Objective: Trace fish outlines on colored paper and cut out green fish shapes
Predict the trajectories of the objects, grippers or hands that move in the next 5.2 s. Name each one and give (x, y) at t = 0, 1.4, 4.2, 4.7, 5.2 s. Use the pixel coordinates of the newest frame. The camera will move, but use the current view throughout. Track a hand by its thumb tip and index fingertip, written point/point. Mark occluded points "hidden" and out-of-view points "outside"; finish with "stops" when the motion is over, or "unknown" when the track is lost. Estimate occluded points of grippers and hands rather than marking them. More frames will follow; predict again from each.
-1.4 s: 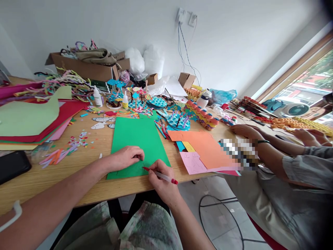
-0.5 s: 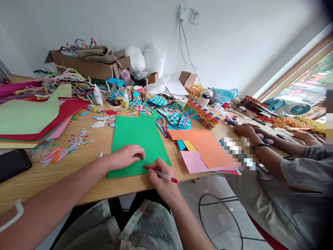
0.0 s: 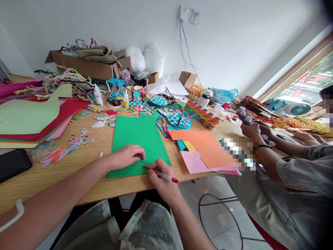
red and white pen: (162, 174) (179, 178) hidden (166, 170) (169, 173)
left hand: (139, 159)/(143, 161) (140, 157)/(143, 159) (99, 118)/(105, 116) (108, 116)/(108, 117) (108, 134)/(109, 128)
right hand: (152, 170)/(151, 174) (168, 167)/(167, 169) unknown

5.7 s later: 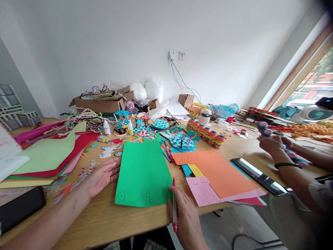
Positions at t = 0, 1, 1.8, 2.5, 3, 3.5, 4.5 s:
green paper sheet with fish outlines: (144, 172) (143, 171) (119, 152) (127, 192) (123, 190) (135, 188) hidden
red and white pen: (174, 206) (175, 205) hidden hidden (174, 171) (167, 156) hidden
left hand: (117, 164)/(120, 158) (131, 168)/(135, 161) (89, 147)/(89, 140) (111, 164)/(117, 157) (115, 169)/(120, 171) (121, 172)/(127, 171) unknown
right hand: (172, 200)/(169, 188) (171, 200)/(168, 188) (164, 181)/(163, 172) (159, 182)/(157, 173) (176, 179)/(168, 176) (169, 157)/(166, 158) (167, 144)/(169, 146)

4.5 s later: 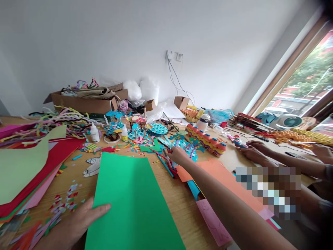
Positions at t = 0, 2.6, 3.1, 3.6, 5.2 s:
green paper sheet with fish outlines: hidden (111, 235) (111, 225) (117, 240) outside
pink paper sheet with outlines: (213, 222) (213, 222) (213, 222) (213, 222) (215, 200)
right hand: (168, 154)/(170, 156) (176, 174)/(174, 175) (192, 173)/(186, 167) (244, 247)/(216, 208) (232, 222)/(228, 202)

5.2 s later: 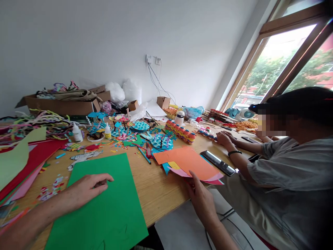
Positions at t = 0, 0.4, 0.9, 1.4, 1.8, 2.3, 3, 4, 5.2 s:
red-handled scissors: hidden (176, 178) (138, 170) (156, 154) (175, 155) (187, 159) (135, 193) (153, 210) (157, 212)
thin wooden stick: hidden (172, 188) (130, 216) (130, 212) (135, 186) (139, 162) stops
pink paper sheet with outlines: (182, 173) (178, 185) stops
left hand: (109, 185)/(112, 183) (108, 179)/(108, 183) (138, 196)/(141, 177) (130, 221)/(131, 225) (135, 190)/(136, 194) (145, 160)/(152, 159) (140, 186)/(144, 181) (58, 224)/(61, 206) unknown
right hand: (190, 184)/(189, 173) (191, 184)/(190, 179) (155, 176)/(154, 174) (168, 168)/(167, 169) (188, 170)/(188, 173) (201, 176)/(199, 176) (145, 223)/(140, 218) (151, 213)/(156, 216) (147, 221)/(153, 218)

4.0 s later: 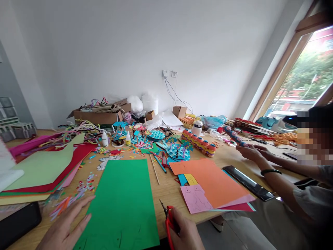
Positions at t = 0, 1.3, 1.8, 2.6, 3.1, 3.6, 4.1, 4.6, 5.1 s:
green paper sheet with fish outlines: (122, 201) (122, 201) (126, 207) (125, 216) (126, 216) (126, 216) (126, 216) (127, 219) (127, 219)
red-handled scissors: (169, 220) (172, 222) (184, 245) outside outside stops
right hand: (166, 222)/(171, 227) (163, 229)/(169, 227) (171, 244)/outside outside outside outside outside outside outside

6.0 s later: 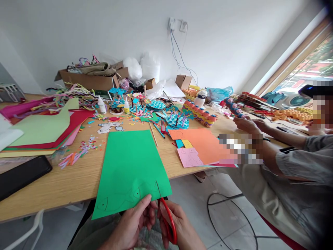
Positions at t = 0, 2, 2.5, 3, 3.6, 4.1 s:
green paper sheet with fish outlines: (131, 169) (138, 158) (148, 161) (149, 160) (139, 161) (135, 164)
red-handled scissors: (165, 211) (184, 141) (192, 171) (157, 207) (166, 187) (164, 190)
left hand: (152, 195)/(156, 208) (121, 188)/(123, 193) (129, 175)/(126, 182) (127, 169)/(129, 168) (134, 183)/(136, 171) (128, 191)/(124, 200)
right hand: (160, 198)/(147, 214) (171, 142)/(177, 142) (183, 167)/(187, 174) (145, 206)/(151, 208) (154, 184)/(160, 188) (152, 187)/(160, 190)

